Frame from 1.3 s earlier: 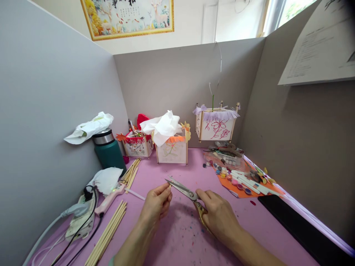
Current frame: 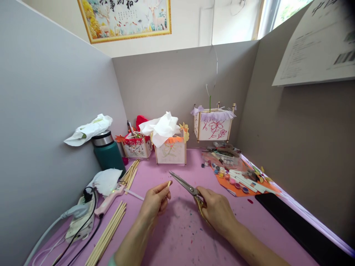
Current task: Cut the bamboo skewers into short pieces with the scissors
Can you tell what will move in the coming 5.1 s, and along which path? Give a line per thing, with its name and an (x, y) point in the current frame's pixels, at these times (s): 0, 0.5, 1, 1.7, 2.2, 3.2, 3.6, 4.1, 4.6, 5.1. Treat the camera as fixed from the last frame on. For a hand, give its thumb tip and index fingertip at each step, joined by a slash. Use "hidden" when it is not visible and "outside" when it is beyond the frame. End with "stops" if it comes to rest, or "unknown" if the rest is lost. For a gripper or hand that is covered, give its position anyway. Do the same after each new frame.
gold-handled scissors: (197, 196) (194, 199) (195, 197) (194, 199) (194, 200) (193, 200) (194, 200) (193, 202) (202, 199) (198, 206)
bamboo skewer: (163, 202) (162, 203) (162, 202) (164, 201) (164, 201) (163, 203) (164, 202) (162, 203) (166, 204) (173, 197)
left hand: (172, 186)/(172, 183) (172, 186)/(169, 196) (171, 186)/(171, 190) (174, 186)/(174, 197) (174, 186)/(171, 199) (173, 185)/(170, 199) (174, 185)/(172, 197) (173, 184)/(168, 200) (173, 187)/(173, 179) (166, 184)/(164, 181)
right hand: (201, 200)/(196, 196) (200, 203)/(196, 200) (200, 201)/(195, 197) (200, 202)/(193, 191) (200, 203)/(193, 193) (199, 203)/(193, 196) (199, 205)/(193, 194) (197, 204)/(194, 201) (196, 190)/(192, 199) (189, 203)/(186, 205)

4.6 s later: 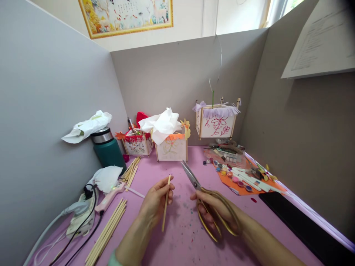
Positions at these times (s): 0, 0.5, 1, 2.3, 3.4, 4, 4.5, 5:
gold-handled scissors: (203, 198) (199, 205) (212, 191) (196, 196) stops
bamboo skewer: (166, 203) (173, 196) (181, 186) (166, 211) (166, 207) (166, 204) stops
left hand: (173, 185)/(173, 177) (166, 182)/(164, 180) (172, 182)/(171, 181) (176, 186)/(178, 192) (175, 187)/(176, 192) (175, 186)/(174, 196) stops
right hand: (197, 189)/(193, 198) (190, 202)/(187, 204) (202, 192)/(201, 188) (204, 203)/(194, 188) (201, 203)/(198, 202) (202, 204)/(196, 197) (201, 203)/(198, 201) (203, 203)/(195, 192)

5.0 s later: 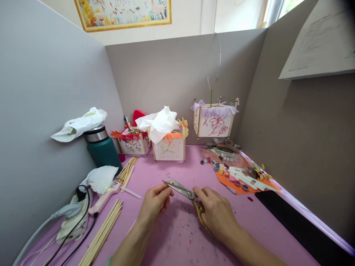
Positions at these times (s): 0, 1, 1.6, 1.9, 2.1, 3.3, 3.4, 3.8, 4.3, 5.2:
gold-handled scissors: (194, 198) (194, 200) (194, 197) (193, 199) (193, 199) (193, 199) (193, 199) (193, 202) (206, 189) (217, 183)
bamboo skewer: (162, 204) (161, 204) (162, 211) (160, 209) (160, 209) (159, 207) (160, 207) (158, 207) (146, 200) (136, 216)
left hand: (172, 187)/(172, 196) (171, 183)/(170, 195) (171, 187)/(172, 192) (169, 183)/(170, 195) (170, 182)/(169, 194) (171, 185)/(170, 194) (171, 184)/(169, 195) (170, 183)/(167, 196) (156, 181)/(157, 180) (145, 200)/(143, 200)
right hand: (201, 203)/(193, 192) (198, 202)/(195, 201) (200, 200)/(193, 191) (199, 203)/(192, 191) (198, 204)/(191, 190) (200, 204)/(192, 190) (198, 204)/(192, 190) (198, 205)/(194, 201) (214, 196)/(210, 191) (223, 190)/(221, 186)

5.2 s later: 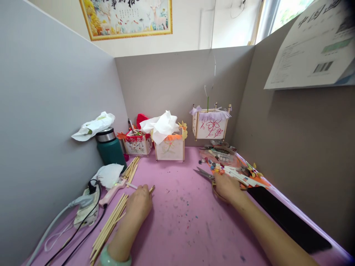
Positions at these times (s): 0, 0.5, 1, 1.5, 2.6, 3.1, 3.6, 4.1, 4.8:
gold-handled scissors: (212, 180) (200, 183) (210, 190) (205, 197) (192, 189) (192, 191) (192, 188) (191, 192) (191, 191)
bamboo skewer: hidden hidden hidden (151, 201) (164, 191) (164, 192) stops
left hand: (149, 193)/(147, 194) (147, 191)/(146, 193) (148, 187)/(147, 188) (163, 187)/(169, 186) (176, 180)/(176, 184) (174, 177)/(172, 188) (175, 178)/(174, 187) (173, 179)/(170, 189) (172, 178)/(172, 184)
right hand: (218, 185)/(216, 182) (205, 186)/(201, 182) (212, 195)/(210, 193) (212, 202)/(205, 201) (194, 193)/(192, 188) stops

